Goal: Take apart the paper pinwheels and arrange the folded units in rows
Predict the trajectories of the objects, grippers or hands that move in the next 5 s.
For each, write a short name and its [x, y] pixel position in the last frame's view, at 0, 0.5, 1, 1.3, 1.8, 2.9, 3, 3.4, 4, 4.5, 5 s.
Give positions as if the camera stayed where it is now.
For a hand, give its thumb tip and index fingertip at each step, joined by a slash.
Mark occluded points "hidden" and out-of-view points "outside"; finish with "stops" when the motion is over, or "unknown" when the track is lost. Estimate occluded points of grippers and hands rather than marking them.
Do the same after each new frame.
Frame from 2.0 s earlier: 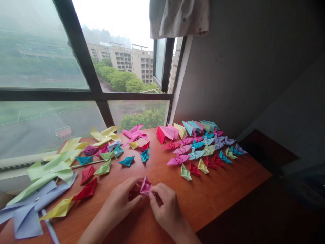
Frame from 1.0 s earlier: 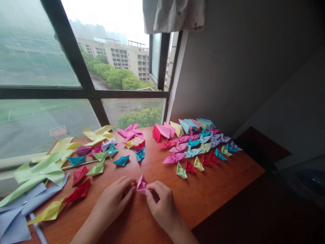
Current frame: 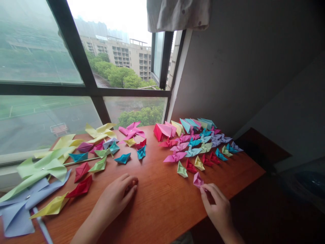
blue paper boat: [142, 153] [142, 153] [142, 153] [142, 153] [141, 154] [182, 188] [198, 184] [204, 178] [201, 176] stops
left hand: [135, 185]/[138, 188] [135, 185]/[137, 188] [135, 186]/[138, 187] [135, 185]/[138, 188] [135, 186]/[138, 189] [134, 187]/[138, 189] [135, 188]/[138, 189] [135, 187]/[139, 187] [135, 187]/[138, 189] [134, 183]/[137, 185] [119, 165]/[117, 155]
right hand: [203, 191]/[200, 190] [199, 186]/[194, 183] [201, 188]/[197, 182] [166, 197]/[158, 191] [141, 165]/[140, 155] [192, 202]/[190, 201] [207, 199]/[206, 196] [211, 187]/[209, 184] [208, 184]/[206, 180] [203, 190]/[199, 182] [170, 193]/[163, 188]

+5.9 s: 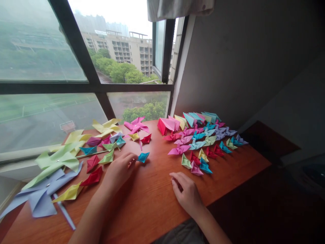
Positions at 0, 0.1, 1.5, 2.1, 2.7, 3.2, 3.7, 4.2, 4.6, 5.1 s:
blue paper boat: [143, 157] [149, 163] [166, 182] [198, 172] [222, 165] [213, 162] stops
left hand: [136, 161]/[138, 162] [142, 165]/[144, 167] [158, 177]/[163, 180] [150, 170]/[154, 166] [151, 170]/[155, 169] [151, 171]/[155, 169] [151, 171]/[155, 169] [117, 154]/[118, 152] [103, 158]/[100, 160] [108, 161]/[107, 161]
right hand: [175, 181]/[169, 177] [174, 182]/[168, 176] [175, 186]/[169, 185] [209, 183]/[204, 179] [230, 171]/[228, 168] [220, 168]/[217, 164] [223, 168]/[222, 165] [179, 180]/[174, 180] [178, 177]/[174, 175] [179, 175]/[176, 171]

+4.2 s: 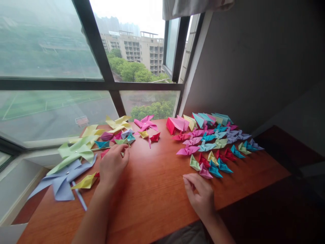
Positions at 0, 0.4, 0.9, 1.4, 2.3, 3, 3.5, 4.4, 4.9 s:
light green paper boat: [120, 152] [120, 152] [121, 152] [131, 154] [167, 177] [169, 173] [229, 160] [233, 165] [233, 166]
left hand: [128, 149]/[129, 148] [115, 152]/[113, 154] [120, 155]/[119, 155] [126, 158]/[130, 156] [157, 175]/[161, 179] [155, 166]/[160, 166] [153, 164]/[158, 163] [154, 166]/[158, 165] [154, 166]/[158, 166]
right hand: [188, 181]/[183, 180] [187, 177]/[183, 174] [187, 175]/[184, 171] [186, 175]/[182, 172] [178, 179]/[173, 174] [180, 178]/[175, 179] [237, 169]/[237, 166] [241, 171]/[240, 170] [239, 172]/[239, 168]

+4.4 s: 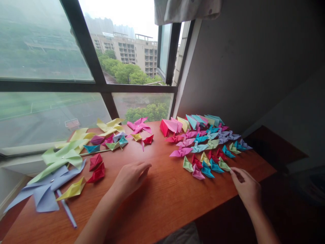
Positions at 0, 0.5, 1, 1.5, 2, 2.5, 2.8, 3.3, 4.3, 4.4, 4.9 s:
red paper boat: [97, 174] [97, 174] [97, 174] [112, 171] [125, 169] [136, 166] [132, 169] [132, 170] [160, 185] [160, 185] [184, 172]
left hand: [146, 169]/[151, 169] [146, 170]/[151, 170] [144, 166]/[147, 166] [114, 157]/[114, 158] [103, 166]/[102, 170] [138, 165]/[140, 169] [122, 162]/[125, 159] [125, 171]/[125, 173] [150, 181]/[152, 185] [150, 182]/[152, 185] [145, 176]/[144, 181]
right hand: [231, 171]/[231, 170] [229, 172]/[230, 168] [210, 182]/[205, 177] [173, 187]/[167, 184] [174, 185]/[168, 183] [174, 185]/[168, 183] [174, 185]/[168, 183] [174, 185]/[168, 183] [171, 185]/[168, 186] [171, 185]/[168, 186] [196, 181]/[193, 178]

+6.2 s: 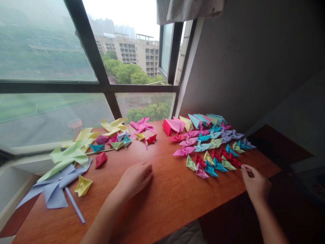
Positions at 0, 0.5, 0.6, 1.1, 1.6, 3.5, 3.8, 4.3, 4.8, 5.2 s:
red paper boat: [101, 160] [101, 160] [101, 160] [101, 160] [101, 160] [101, 160] [101, 157] [111, 156] [121, 158] [121, 160]
left hand: [150, 174]/[148, 177] [150, 174]/[148, 177] [149, 174]/[148, 177] [149, 174]/[148, 177] [150, 174]/[149, 177] [139, 161]/[140, 161] [105, 153]/[100, 148] [110, 157]/[111, 147] [126, 156]/[128, 151] [115, 156]/[113, 158]
right hand: [244, 167]/[243, 167] [242, 167]/[244, 166] [243, 168]/[246, 166] [226, 169]/[226, 166] [234, 168]/[234, 166] [221, 177]/[220, 170] [179, 187]/[173, 183] [185, 180]/[182, 177] stops

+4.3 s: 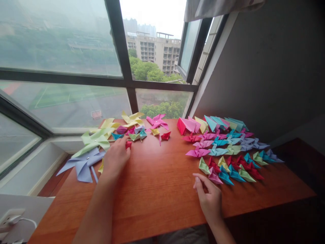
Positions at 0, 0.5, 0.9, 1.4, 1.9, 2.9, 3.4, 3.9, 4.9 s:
red paper boat: [128, 144] [138, 148] [137, 150] [143, 149] [177, 170] [184, 175] [257, 171] [265, 173] [267, 172]
left hand: [128, 146]/[129, 136] [142, 147]/[144, 143] [133, 145]/[131, 147] [142, 148]/[142, 151] [174, 170]/[173, 173] [175, 166]/[177, 165] [171, 165]/[173, 166] [170, 167]/[172, 169] [167, 163]/[169, 165]
right hand: [197, 180]/[194, 176] [197, 179]/[192, 176] [197, 179]/[192, 176] [196, 178]/[192, 176] [190, 180]/[186, 176] [196, 181]/[191, 178] [268, 179]/[267, 176] [276, 179]/[275, 178] [279, 181]/[281, 180]

